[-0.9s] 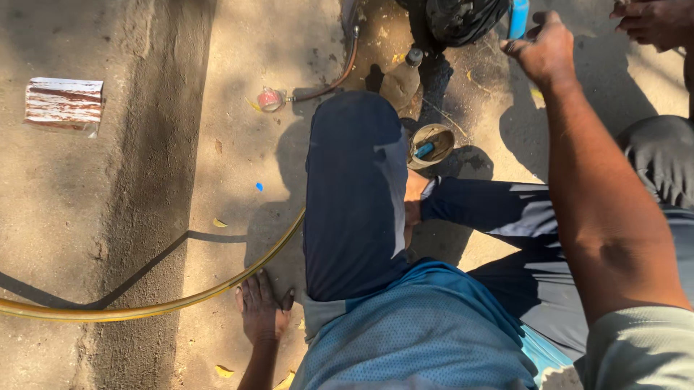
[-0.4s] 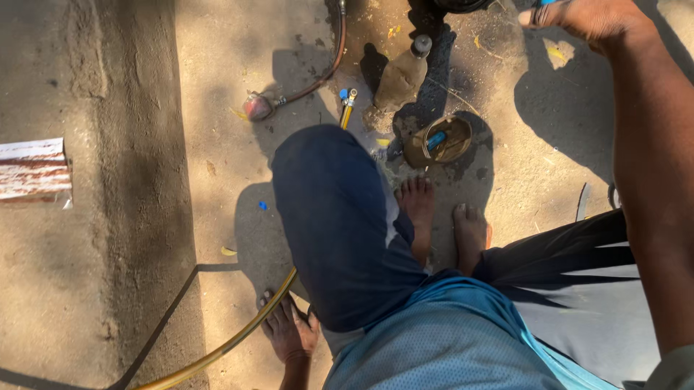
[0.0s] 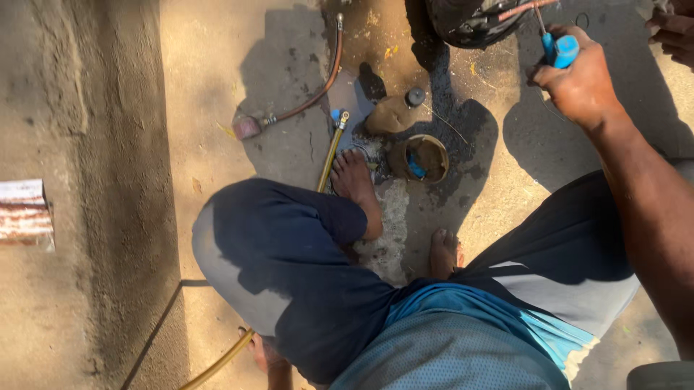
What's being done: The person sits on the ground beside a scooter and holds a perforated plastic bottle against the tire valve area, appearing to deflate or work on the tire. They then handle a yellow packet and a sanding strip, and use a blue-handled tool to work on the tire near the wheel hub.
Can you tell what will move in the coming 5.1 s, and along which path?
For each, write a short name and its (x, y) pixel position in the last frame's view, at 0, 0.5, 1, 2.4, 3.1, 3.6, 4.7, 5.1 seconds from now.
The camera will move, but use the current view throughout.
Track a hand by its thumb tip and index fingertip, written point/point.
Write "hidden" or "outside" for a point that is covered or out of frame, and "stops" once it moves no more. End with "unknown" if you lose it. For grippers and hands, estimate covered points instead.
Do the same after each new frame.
blue-handled tire plug tool with repair strip: (551, 46) (557, 77) (554, 70) (561, 73) (500, 117) (485, 154) (481, 182) (485, 191)
left hand: (291, 314)/(265, 297) (347, 222)/(333, 216) (204, 113)/(189, 91) outside outside outside outside outside
right hand: (534, 70)/(545, 34) (541, 90)/(557, 65) (545, 78)/(559, 55) (556, 88)/(573, 64) (500, 126)/(518, 132) (493, 155)/(505, 178) (492, 184)/(509, 205) (494, 193)/(515, 211)

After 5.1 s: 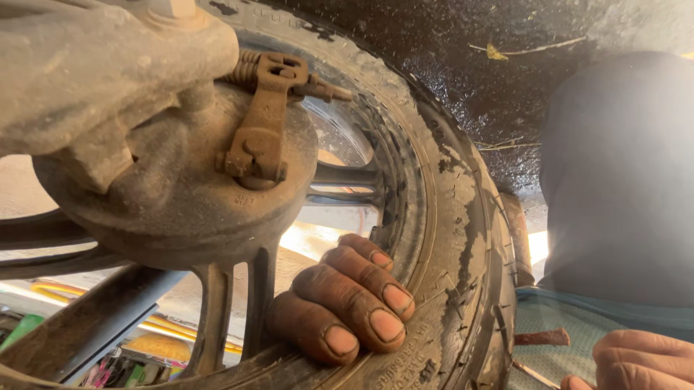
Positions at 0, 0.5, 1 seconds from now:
right hand: (561, 368)/(606, 383) (557, 364)/(602, 379) (554, 356)/(584, 366)

